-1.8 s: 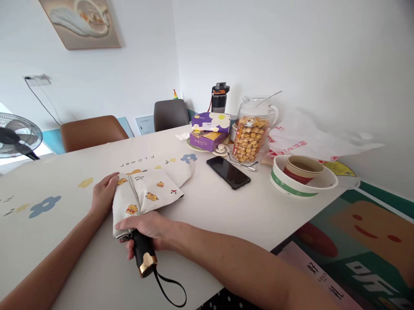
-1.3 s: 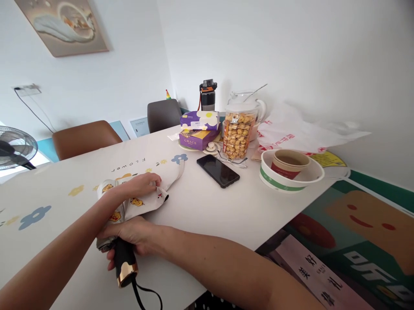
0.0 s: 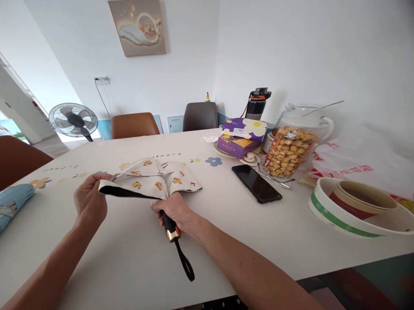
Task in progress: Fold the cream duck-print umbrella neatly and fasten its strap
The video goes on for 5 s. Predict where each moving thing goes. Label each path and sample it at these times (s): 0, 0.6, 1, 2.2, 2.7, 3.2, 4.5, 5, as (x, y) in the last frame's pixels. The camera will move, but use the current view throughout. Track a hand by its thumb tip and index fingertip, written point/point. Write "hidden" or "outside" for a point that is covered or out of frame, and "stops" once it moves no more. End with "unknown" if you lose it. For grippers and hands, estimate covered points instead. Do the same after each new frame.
cream duck-print folding umbrella: (158, 188) (168, 183) (166, 172) (155, 176) (167, 169) (162, 176) (165, 175) (164, 180)
left hand: (110, 182)/(110, 179) (144, 207)/(150, 210) (169, 181)/(169, 175) unknown
right hand: (153, 207)/(158, 207) (166, 202)/(167, 199) (163, 193)/(168, 186) (155, 198)/(161, 195) (162, 182)/(170, 184) (155, 198)/(159, 197) (152, 192)/(158, 206) unknown

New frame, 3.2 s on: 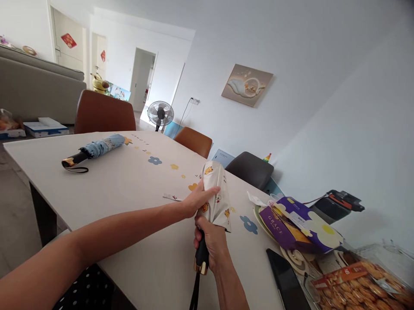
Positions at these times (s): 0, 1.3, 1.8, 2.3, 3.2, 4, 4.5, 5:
cream duck-print folding umbrella: (212, 205) (215, 206) (207, 207) (204, 210) (199, 205) (205, 211) (209, 215) (212, 206)
left hand: (220, 188)/(216, 184) (206, 176)/(206, 177) (211, 191)/(214, 196) (207, 193)/(206, 196) (196, 172)/(209, 185) (207, 184)/(207, 192) (226, 197)/(238, 210) (209, 167)/(208, 173)
right hand: (196, 217)/(199, 218) (197, 210)/(195, 226) unknown

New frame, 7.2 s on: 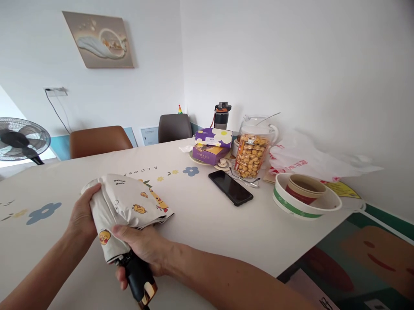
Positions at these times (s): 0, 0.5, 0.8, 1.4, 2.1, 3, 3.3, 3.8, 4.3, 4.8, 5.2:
cream duck-print folding umbrella: (122, 220) (120, 222) (125, 221) (142, 220) (131, 212) (134, 214) (135, 214) (135, 209) (136, 209) (131, 210) (128, 216)
left hand: (107, 186)/(114, 184) (110, 189)/(118, 187) (115, 189)/(121, 190) (159, 205)/(167, 206) (59, 221)/(62, 214) (114, 203)/(110, 189) (117, 189)/(118, 189) (110, 186)/(127, 190) (130, 192)/(136, 193) (121, 192)/(130, 191) (94, 186)/(107, 184)
right hand: (115, 227)/(112, 243) (107, 245)/(101, 248) (108, 247)/(109, 244) (115, 243)/(118, 240) (121, 220)/(121, 231) (120, 237)/(125, 231) (120, 240)/(124, 232) (119, 231)/(124, 230) (117, 237)/(120, 232) (111, 237)/(117, 231) (109, 253)/(116, 244)

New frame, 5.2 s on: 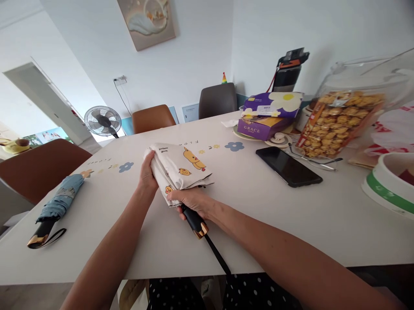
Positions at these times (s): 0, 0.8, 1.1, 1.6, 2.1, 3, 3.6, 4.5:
cream duck-print folding umbrella: (178, 177) (186, 181) (188, 181) (181, 173) (180, 174) (184, 178) (174, 182) (176, 179)
left hand: (154, 151)/(162, 151) (202, 164)/(206, 159) (206, 161)/(209, 161) (137, 171)/(140, 168) (137, 194)/(139, 193) (170, 164)/(169, 159) (158, 159)/(161, 161) (171, 162)/(176, 164)
right hand: (167, 197)/(171, 194) (171, 192)/(175, 194) (171, 193)/(175, 193) (173, 182)/(175, 186) (175, 184)/(180, 185) (175, 191)/(178, 191) (167, 197)/(172, 202) (169, 196)/(174, 200)

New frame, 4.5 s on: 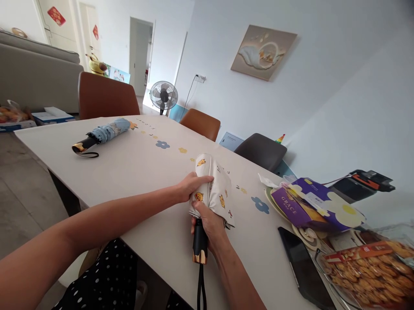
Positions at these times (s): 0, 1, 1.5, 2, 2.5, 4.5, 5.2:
cream duck-print folding umbrella: (208, 194) (210, 191) (241, 190) (238, 189) (220, 197) (214, 194) (214, 201)
left hand: (216, 178)/(214, 181) (212, 170)/(214, 182) (217, 244)/(231, 184) (216, 239)/(234, 189) (212, 180)/(215, 178) (207, 178)/(207, 173) (230, 191)/(232, 198)
right hand: (194, 202)/(195, 209) (201, 196)/(199, 198) (235, 190)/(233, 191) (231, 192)/(230, 195) (203, 204)/(205, 209) (199, 201)/(200, 206) (197, 206)/(198, 209)

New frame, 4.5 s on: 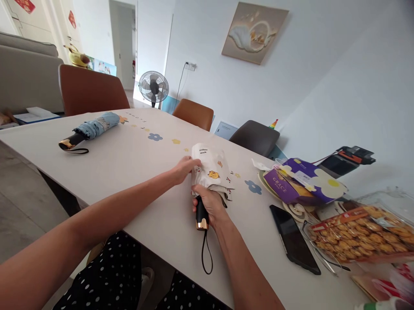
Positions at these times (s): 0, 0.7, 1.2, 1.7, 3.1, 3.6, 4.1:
cream duck-print folding umbrella: (207, 179) (208, 186) (208, 175) (208, 173) (202, 171) (195, 179) (196, 186)
left hand: (200, 165)/(200, 160) (223, 175)/(225, 181) (173, 157)/(179, 157) (169, 164)/(175, 164) (204, 151)/(204, 151) unknown
right hand: (193, 187)/(195, 191) (192, 191)/(192, 194) (198, 183)/(201, 185) (213, 169)/(209, 180) (191, 183)/(190, 181) (186, 185)/(185, 190) (182, 189)/(184, 189)

